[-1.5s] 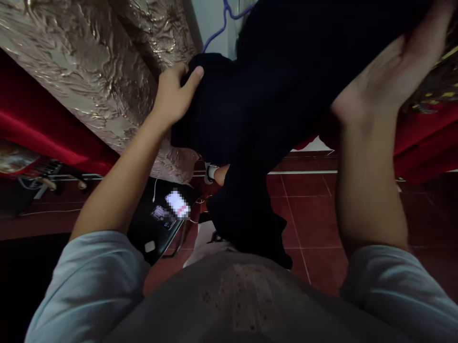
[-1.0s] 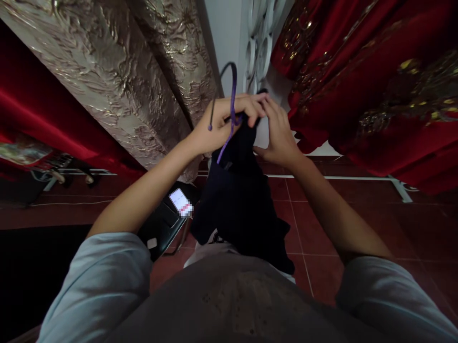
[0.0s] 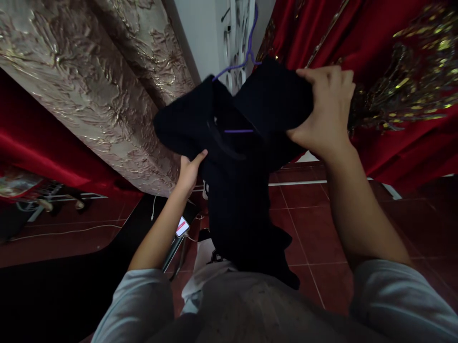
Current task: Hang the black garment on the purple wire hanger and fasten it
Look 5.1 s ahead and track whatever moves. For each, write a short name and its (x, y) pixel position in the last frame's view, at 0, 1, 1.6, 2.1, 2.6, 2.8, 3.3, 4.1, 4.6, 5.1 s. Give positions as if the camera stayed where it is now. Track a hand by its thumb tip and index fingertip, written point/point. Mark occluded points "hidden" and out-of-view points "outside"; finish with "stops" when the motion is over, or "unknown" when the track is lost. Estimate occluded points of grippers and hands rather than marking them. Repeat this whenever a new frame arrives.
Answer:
black garment: (240, 167) (246, 166) (250, 173) (246, 170) (245, 169) (249, 164) (246, 167) (245, 186) (244, 210) (239, 188)
purple wire hanger: (245, 71) (253, 83) stops
left hand: (207, 152)/(200, 143) (243, 190)/(246, 187) (246, 158)/(245, 147) (245, 124)/(240, 126) unknown
right hand: (285, 116)/(299, 71) (245, 186)/(245, 197) (262, 83)/(251, 116) (249, 116)/(248, 134) (231, 149)/(233, 160) (247, 153)/(245, 162) (245, 175)/(241, 183) (248, 174)/(248, 181) (241, 171)/(242, 164) (253, 119)/(250, 115)

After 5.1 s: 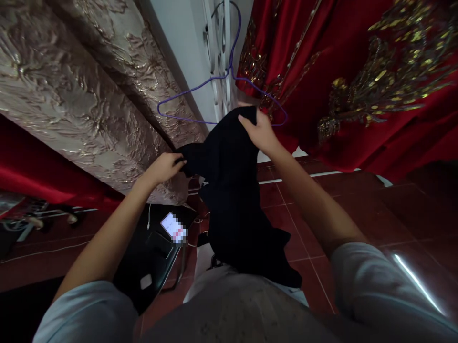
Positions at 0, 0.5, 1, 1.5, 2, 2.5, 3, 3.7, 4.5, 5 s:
black garment: (233, 191) (232, 192) (242, 171) (239, 169) (244, 159) (234, 214) (234, 184) (237, 169) (235, 167) (235, 175)
purple wire hanger: (228, 86) (228, 86) (234, 71) (229, 76) (252, 25) (193, 163) (192, 92) (219, 85) stops
left hand: (186, 164)/(184, 166) (186, 121)/(186, 114) (181, 94)/(176, 98) (188, 105)/(186, 106) (203, 95)/(208, 91) (199, 174)/(209, 171) (157, 118)/(133, 86) (230, 174)/(225, 161) (231, 186)/(231, 188) (224, 141)/(221, 126)
right hand: (241, 120)/(238, 116) (254, 133)/(259, 139) (321, 80)/(309, 97) unknown

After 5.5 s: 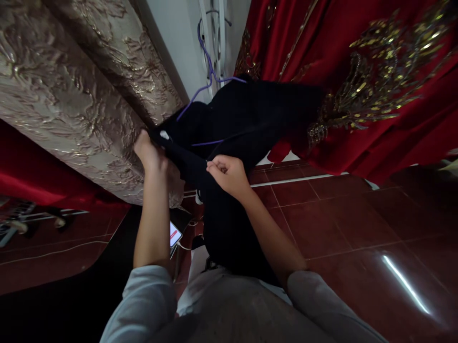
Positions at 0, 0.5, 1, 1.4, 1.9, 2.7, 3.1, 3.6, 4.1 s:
black garment: (233, 167) (235, 173) (229, 220) (226, 208) (226, 201) (225, 201) (234, 184) (234, 174) (232, 171)
purple wire hanger: (216, 91) (216, 91) (216, 91) (216, 91) (221, 94) (220, 93) (221, 89) (214, 85) (214, 81)
right hand: (210, 165)/(216, 176) (230, 176)/(229, 186) (215, 179)/(216, 179) (226, 142)/(215, 132) (254, 133)/(256, 138) (248, 148)/(245, 150) (290, 120)/(302, 79) unknown

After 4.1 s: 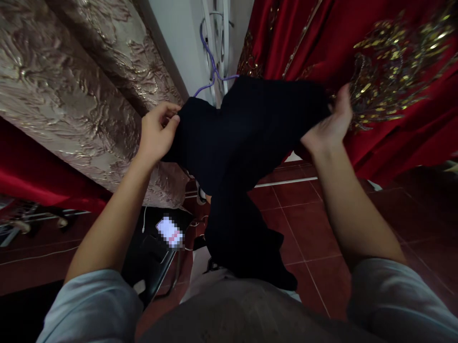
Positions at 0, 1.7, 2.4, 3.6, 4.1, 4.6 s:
black garment: (235, 171) (227, 178) (231, 174) (234, 177) (234, 174) (234, 192)
purple wire hanger: (217, 82) (229, 75) (233, 87) stops
left hand: (181, 115)/(181, 112) (196, 159)/(190, 151) (201, 193)/(187, 180) (230, 133)/(223, 127) (199, 107)/(198, 104) (201, 160)/(203, 166)
right hand: (334, 78)/(292, 85) (271, 120)/(290, 87) (234, 186)/(238, 192) (240, 125)/(238, 142) (229, 148)/(232, 159) (234, 175)/(232, 186)

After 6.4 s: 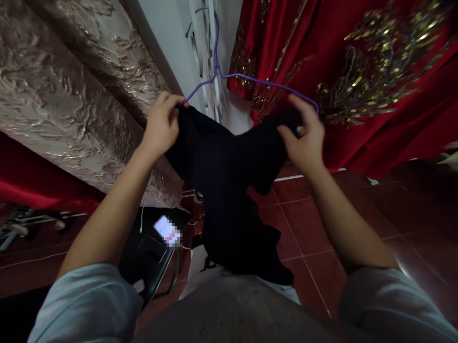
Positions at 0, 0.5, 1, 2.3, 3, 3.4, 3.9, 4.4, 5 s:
black garment: (229, 186) (236, 174) (234, 170) (219, 220) (220, 173) (224, 176) (229, 169) (227, 173) (224, 168)
purple wire hanger: (220, 84) (215, 82) (219, 79) (188, 155) (173, 74) (207, 90) stops
left hand: (185, 107)/(192, 107) (190, 101)/(185, 93) (175, 105)/(175, 103) (194, 172)/(206, 169) (156, 139)/(144, 114) (204, 168)/(203, 155) (226, 189)/(219, 177) (216, 191)/(208, 181) (229, 184)/(228, 185)

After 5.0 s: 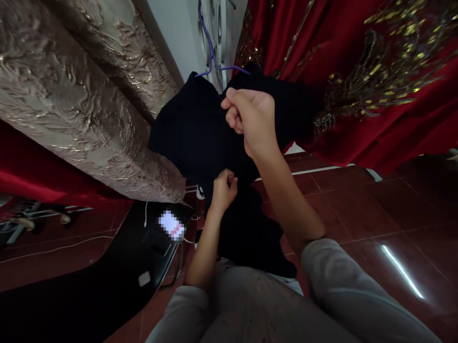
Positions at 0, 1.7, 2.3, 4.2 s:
black garment: (230, 162) (236, 198) (229, 184) (238, 162)
purple wire hanger: (215, 71) (215, 71) (214, 78) (193, 68)
left hand: (234, 178)/(234, 180) (216, 179)/(214, 178) (156, 134)/(159, 133) (179, 94)/(176, 93)
right hand: (228, 79)/(224, 112) (229, 144)/(230, 143) (248, 121)/(254, 127) (276, 93)/(263, 97)

